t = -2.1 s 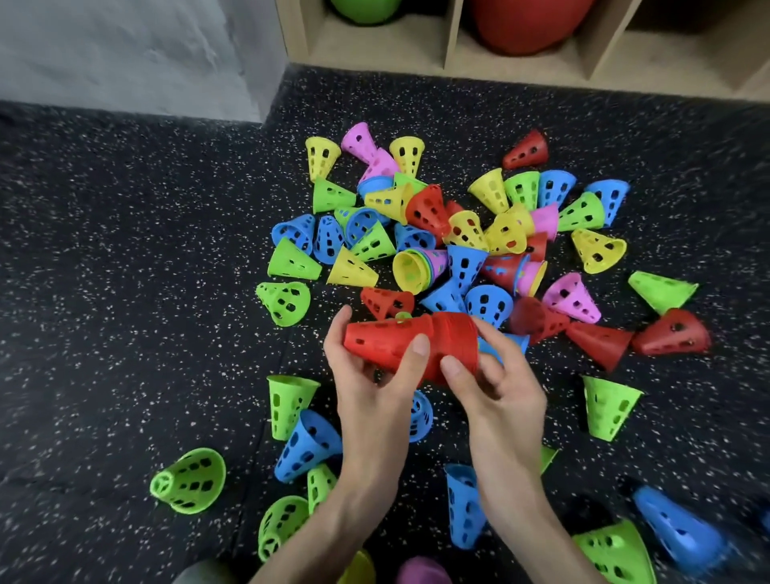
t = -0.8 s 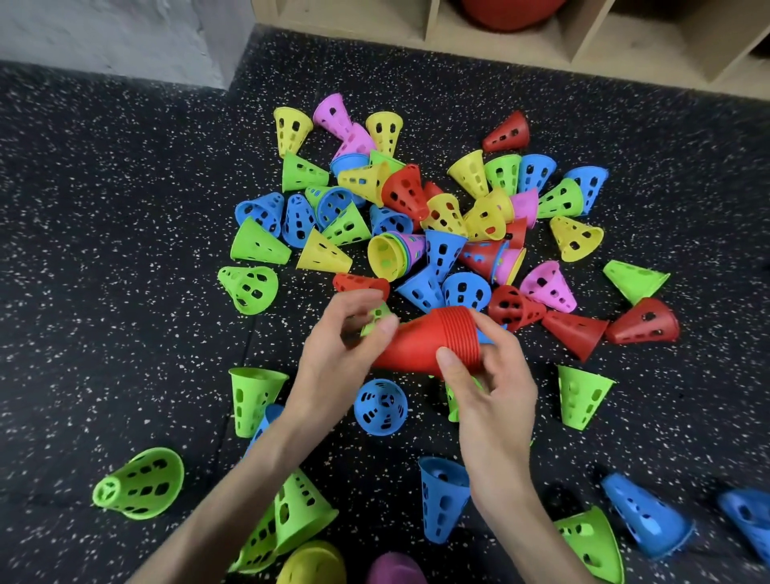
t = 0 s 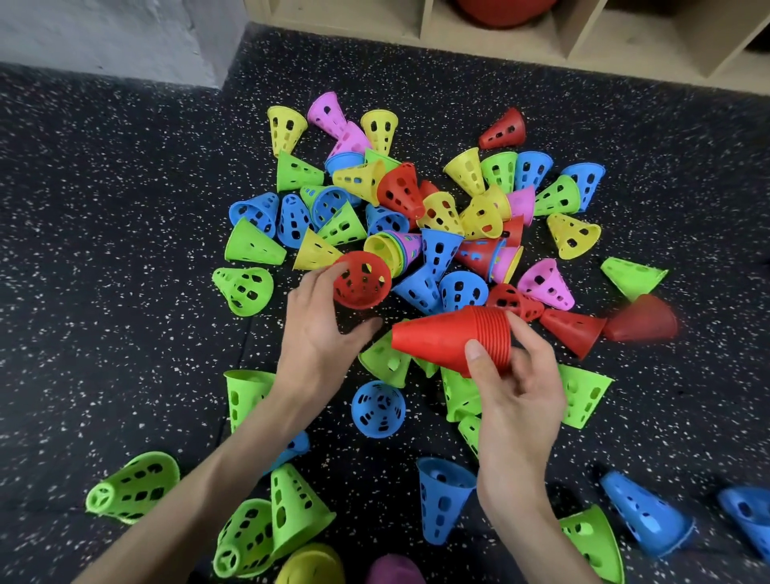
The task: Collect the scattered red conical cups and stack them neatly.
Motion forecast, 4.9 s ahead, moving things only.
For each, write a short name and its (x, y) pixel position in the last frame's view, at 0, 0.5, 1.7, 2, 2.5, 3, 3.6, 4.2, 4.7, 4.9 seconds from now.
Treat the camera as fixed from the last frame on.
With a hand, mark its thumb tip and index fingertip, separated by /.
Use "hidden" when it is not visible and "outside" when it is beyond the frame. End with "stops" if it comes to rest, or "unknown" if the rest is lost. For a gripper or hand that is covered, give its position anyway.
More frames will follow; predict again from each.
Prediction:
stack of red cups: (455, 338) (484, 323) (435, 358) (423, 368) (430, 379) (425, 381) (433, 383) (435, 391) stops
red conical cup: (361, 279) (399, 313) hidden hidden hidden hidden hidden hidden hidden hidden
red conical cup: (514, 302) (514, 302) (514, 302) (514, 302) (511, 297) (468, 330) hidden hidden hidden hidden
red conical cup: (573, 330) (573, 330) (573, 330) (573, 330) (573, 330) (573, 330) (573, 330) (577, 331) (546, 328) (494, 335)
left hand: (373, 318)/(345, 263) (416, 343)/(389, 295) (461, 395)/(442, 312) (455, 398)/(413, 329) (461, 406)/(417, 339) (455, 408)/(414, 342) (463, 411)/(431, 331) (462, 422)/(432, 341) stops
right hand: (471, 344)/(506, 310) (507, 326)/(551, 290) (455, 355)/(451, 320) (519, 331)/(503, 304) (521, 302)/(520, 295) (484, 324)/(477, 335) (473, 351)/(452, 363) (593, 347)/(582, 324) (571, 330)/(563, 308) (520, 336)/(520, 296)

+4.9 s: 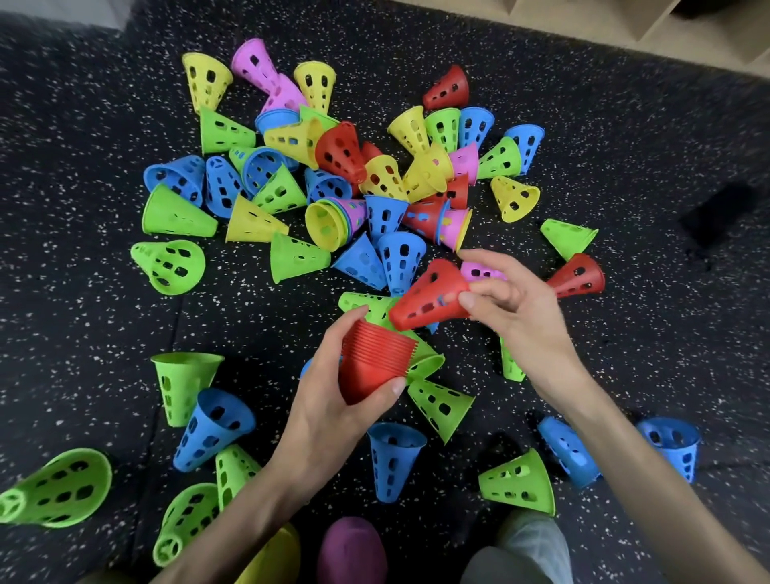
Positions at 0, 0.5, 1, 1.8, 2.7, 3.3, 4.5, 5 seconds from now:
stack of red cups: (375, 361) (378, 358) (390, 363) (412, 371) (401, 364) (387, 355) (377, 345) (376, 345)
red conical cup: (431, 297) (387, 321) hidden hidden hidden hidden hidden hidden
red conical cup: (576, 278) (576, 278) (576, 278) (564, 291) (415, 321) hidden hidden hidden
red conical cup: (425, 217) (425, 217) (425, 217) (425, 217) (425, 217) (425, 217) (447, 231) (468, 208)
left hand: (403, 387)/(370, 313) (405, 387)/(366, 302) (416, 393)/(380, 309) (440, 402)/(402, 319) (427, 393)/(388, 313) (413, 384)/(375, 307) (405, 369)/(361, 294) (404, 370)/(360, 295)
right hand: (460, 297)/(459, 258) (413, 333)/(396, 315) (444, 331)/(429, 312) (580, 294)/(568, 276) (433, 331)/(415, 309) (431, 288)/(415, 279) (446, 262)/(461, 221) (455, 225)/(472, 193)

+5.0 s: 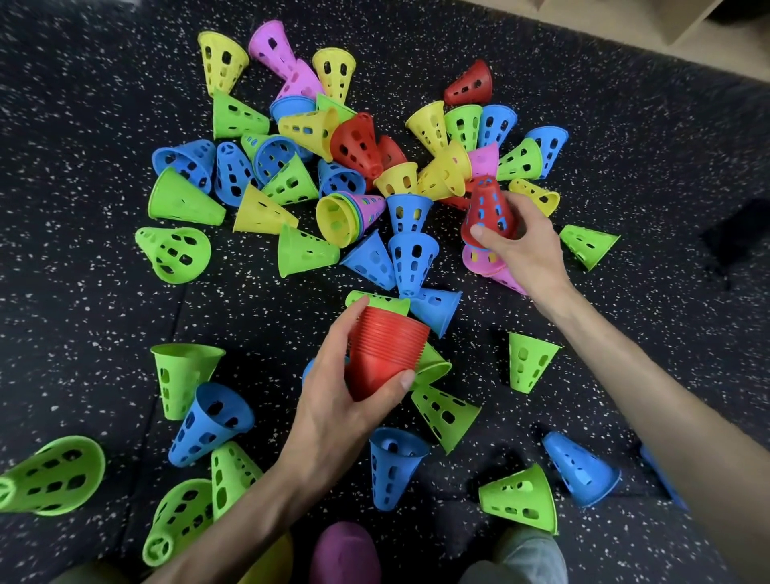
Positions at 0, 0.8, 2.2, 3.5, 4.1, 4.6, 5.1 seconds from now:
stack of red cups: (385, 352) (389, 351) (378, 328) (352, 302) (343, 263) (347, 259) (335, 253)
red conical cup: (487, 212) (443, 300) hidden hidden hidden hidden hidden
red conical cup: (458, 199) (458, 199) (468, 197) (365, 262) hidden hidden hidden
red conical cup: (356, 144) (356, 144) (356, 144) (356, 144) (356, 144) (354, 143) (368, 169)
left hand: (413, 380)/(371, 299) (416, 382)/(379, 300) (402, 356)/(366, 274) (382, 326)/(327, 244) (372, 278)/(322, 210) (378, 273)/(327, 213) (366, 265)/(315, 209)
right hand: (472, 228)/(492, 196) (448, 330)/(427, 272) (471, 218)/(466, 195) (386, 261)/(362, 249) (368, 211)/(351, 204) (375, 159)/(355, 139) (362, 158)/(358, 143)

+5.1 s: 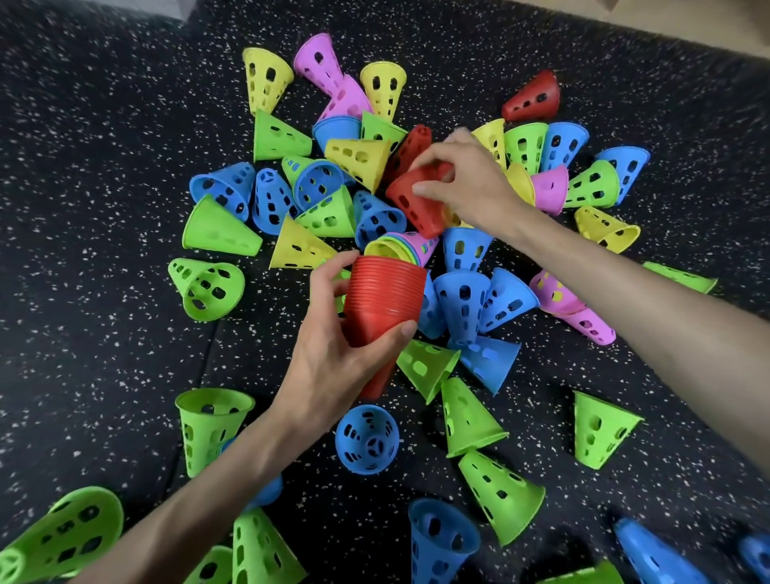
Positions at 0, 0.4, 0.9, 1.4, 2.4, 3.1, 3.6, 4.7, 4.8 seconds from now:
stack of red cups: (383, 308) (367, 304) (375, 302) (378, 301) (369, 306) (396, 480) (367, 357) (372, 294) (379, 296)
red conical cup: (419, 199) (406, 210) (381, 254) hidden hidden hidden hidden hidden hidden
red conical cup: (445, 184) (445, 184) (445, 184) (435, 191) (387, 239) hidden hidden hidden hidden
left hand: (420, 327)/(361, 254) (396, 322)/(342, 250) (414, 322)/(351, 232) (408, 327)/(360, 238) (400, 328)/(339, 239) (460, 536)/(400, 360) (410, 393)/(356, 266) (403, 324)/(357, 229) (410, 327)/(367, 230)
right hand: (413, 187)/(409, 170) (431, 193)/(428, 192) (405, 258)/(393, 250) (447, 202)/(434, 188) (410, 233)/(392, 212) (472, 379)/(448, 365) (500, 239)/(480, 227) (437, 186)/(431, 153) (442, 181)/(436, 141)

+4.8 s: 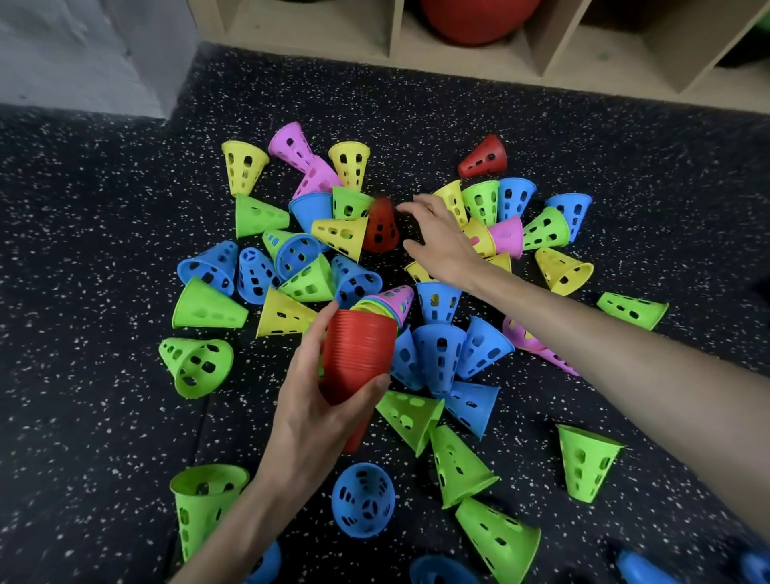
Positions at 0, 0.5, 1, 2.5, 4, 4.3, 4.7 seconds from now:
stack of red cups: (357, 362) (361, 352) (350, 354) (378, 311) (382, 253) (412, 270) (481, 395)
red conical cup: (484, 158) (484, 158) (484, 158) (484, 158) (477, 163) (467, 159) (487, 212)
left hand: (389, 389)/(341, 304) (394, 378)/(344, 292) (382, 377)/(332, 294) (407, 336)/(363, 253) (412, 270)/(361, 205) (454, 295)/(387, 212) (563, 488)/(460, 221)
right hand: (409, 241)/(400, 207) (395, 230)/(386, 203) (370, 235)/(387, 229) (409, 250)/(395, 244) (485, 168)/(481, 152) (500, 157)/(488, 134) (566, 239)/(546, 184)

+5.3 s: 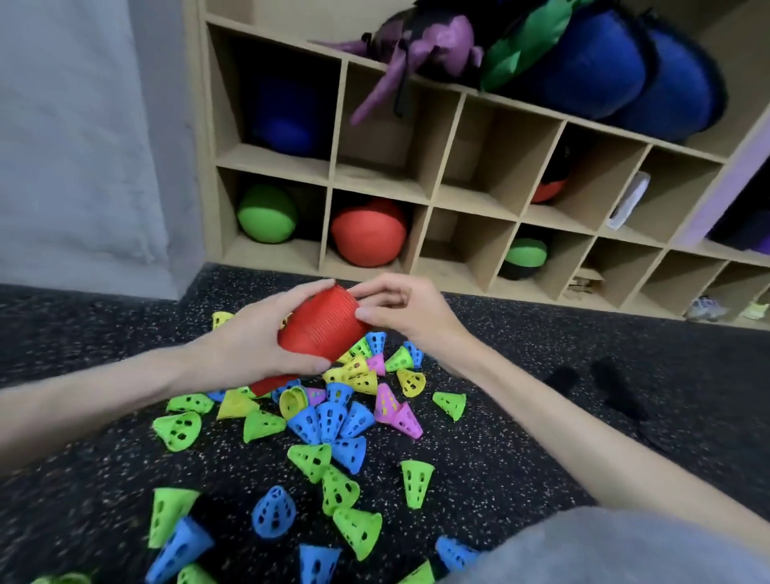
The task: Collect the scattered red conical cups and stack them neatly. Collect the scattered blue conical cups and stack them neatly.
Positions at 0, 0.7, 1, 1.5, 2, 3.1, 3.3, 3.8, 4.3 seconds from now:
stack of red cups: (318, 332) (393, 420) (404, 453) (399, 501) (403, 508) (405, 522) stops
left hand: (329, 368)/(338, 277) (396, 437)/(390, 370) (407, 443)/(391, 399) (401, 482)/(394, 453) (411, 505)/(411, 477) (289, 561)/(294, 541) (254, 567)/(262, 547) (194, 583)/(194, 558) (194, 564)/(193, 527)
right hand: (360, 315)/(353, 296) (425, 433)/(419, 392) (431, 474)/(433, 437) (422, 541)/(425, 514) (409, 548)/(409, 535) (399, 563)/(388, 548) (379, 562)/(366, 548) (334, 581)/(320, 543) (336, 575)/(331, 566)

